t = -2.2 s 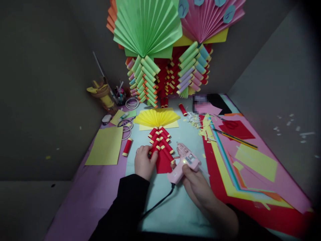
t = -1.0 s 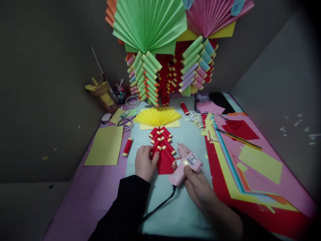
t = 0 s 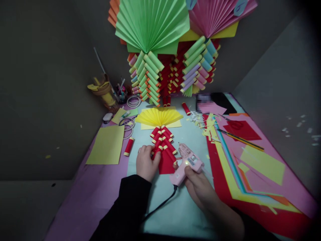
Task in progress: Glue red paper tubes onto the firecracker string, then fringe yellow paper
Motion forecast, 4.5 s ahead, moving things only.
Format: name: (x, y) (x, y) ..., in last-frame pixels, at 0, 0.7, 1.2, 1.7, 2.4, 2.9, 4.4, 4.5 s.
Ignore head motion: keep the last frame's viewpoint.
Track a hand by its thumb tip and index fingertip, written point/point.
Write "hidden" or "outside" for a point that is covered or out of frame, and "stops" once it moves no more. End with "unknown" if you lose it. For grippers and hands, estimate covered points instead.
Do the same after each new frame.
pink hot glue gun: (187, 163) (187, 164) (188, 163) (188, 163) (187, 163) (186, 162) (198, 168) (199, 168)
red paper tube with yellow ends: (156, 147) (156, 148) (156, 147) (156, 147) (156, 147) (155, 147) (156, 156) (156, 156)
right hand: (186, 163)/(183, 150) (186, 163)/(183, 149) (188, 162)/(185, 148) (188, 163)/(185, 149) (186, 163)/(181, 152) (185, 163)/(182, 149) (198, 172)/(190, 160) (199, 171)/(189, 162)

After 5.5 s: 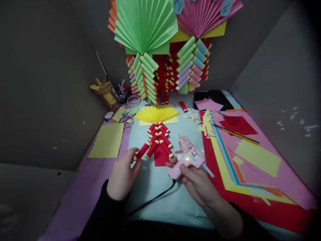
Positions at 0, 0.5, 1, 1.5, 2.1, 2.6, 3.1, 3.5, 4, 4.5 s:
red paper tube with yellow ends: (142, 151) (154, 157) (155, 153) (157, 151) (156, 152) (156, 152) (154, 155) stops
left hand: (139, 158)/(139, 150) (149, 169)/(153, 156) (151, 164)/(154, 153) (150, 164)/(156, 152) (149, 162)/(148, 158) (152, 161)/(150, 157) (150, 163)/(147, 165) stops
right hand: (181, 163)/(178, 153) (178, 165)/(176, 161) (176, 165)/(173, 164) (175, 166)/(172, 165) (177, 163)/(174, 163) (176, 165)/(173, 164) stops

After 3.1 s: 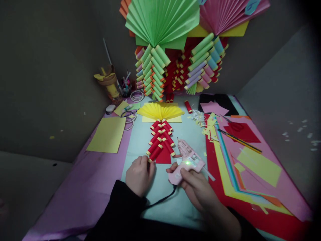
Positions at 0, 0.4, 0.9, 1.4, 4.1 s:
pink hot glue gun: (188, 162) (187, 162) (187, 162) (188, 162) (195, 163)
left hand: (151, 161)/(148, 163) (150, 160)/(147, 163) (151, 161)/(147, 162) (151, 161)/(147, 164) (182, 108)/(178, 111)
right hand: (181, 167)/(177, 166) (182, 167)/(177, 165) (182, 168)/(177, 165) (182, 168)/(177, 167) (187, 167)/(182, 156)

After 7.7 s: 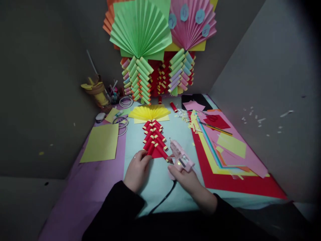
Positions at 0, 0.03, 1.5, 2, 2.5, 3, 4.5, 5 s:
pink hot glue gun: (180, 159) (180, 159) (177, 161) (172, 160) (175, 161) (184, 158) (186, 155) (182, 144)
left hand: (149, 160)/(153, 157) (149, 160)/(153, 157) (147, 159)/(151, 157) (146, 160)/(149, 158) (149, 159)/(152, 158) (148, 159)/(151, 156) (145, 156)/(145, 151) (146, 156)/(143, 155)
right hand: (169, 165)/(168, 156) (169, 165)/(167, 156) (166, 168)/(165, 156) (164, 168)/(161, 159) (165, 169)/(164, 156) (173, 162)/(171, 158) (177, 158)/(174, 155) (171, 151)/(167, 152)

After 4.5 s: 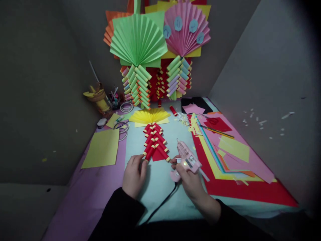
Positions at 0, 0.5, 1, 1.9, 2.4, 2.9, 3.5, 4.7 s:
pink hot glue gun: (186, 160) (181, 149) (176, 153) (167, 159) (167, 159) (168, 162) (168, 162) (172, 156)
red paper tube with yellow ends: (163, 153) (162, 152) (155, 143) stops
left hand: (145, 161)/(145, 157) (146, 161)/(144, 160) (149, 162)/(146, 164) (142, 161)/(140, 164) (141, 161)/(140, 163) (141, 161)/(141, 164) (143, 161)/(142, 164) (147, 162)/(146, 164)
right hand: (176, 163)/(174, 160) (170, 156)/(167, 158) (167, 163)/(166, 165) (160, 167)/(164, 170) (160, 166)/(165, 170) (161, 169)/(166, 175) (161, 170)/(163, 167) (165, 163)/(166, 166)

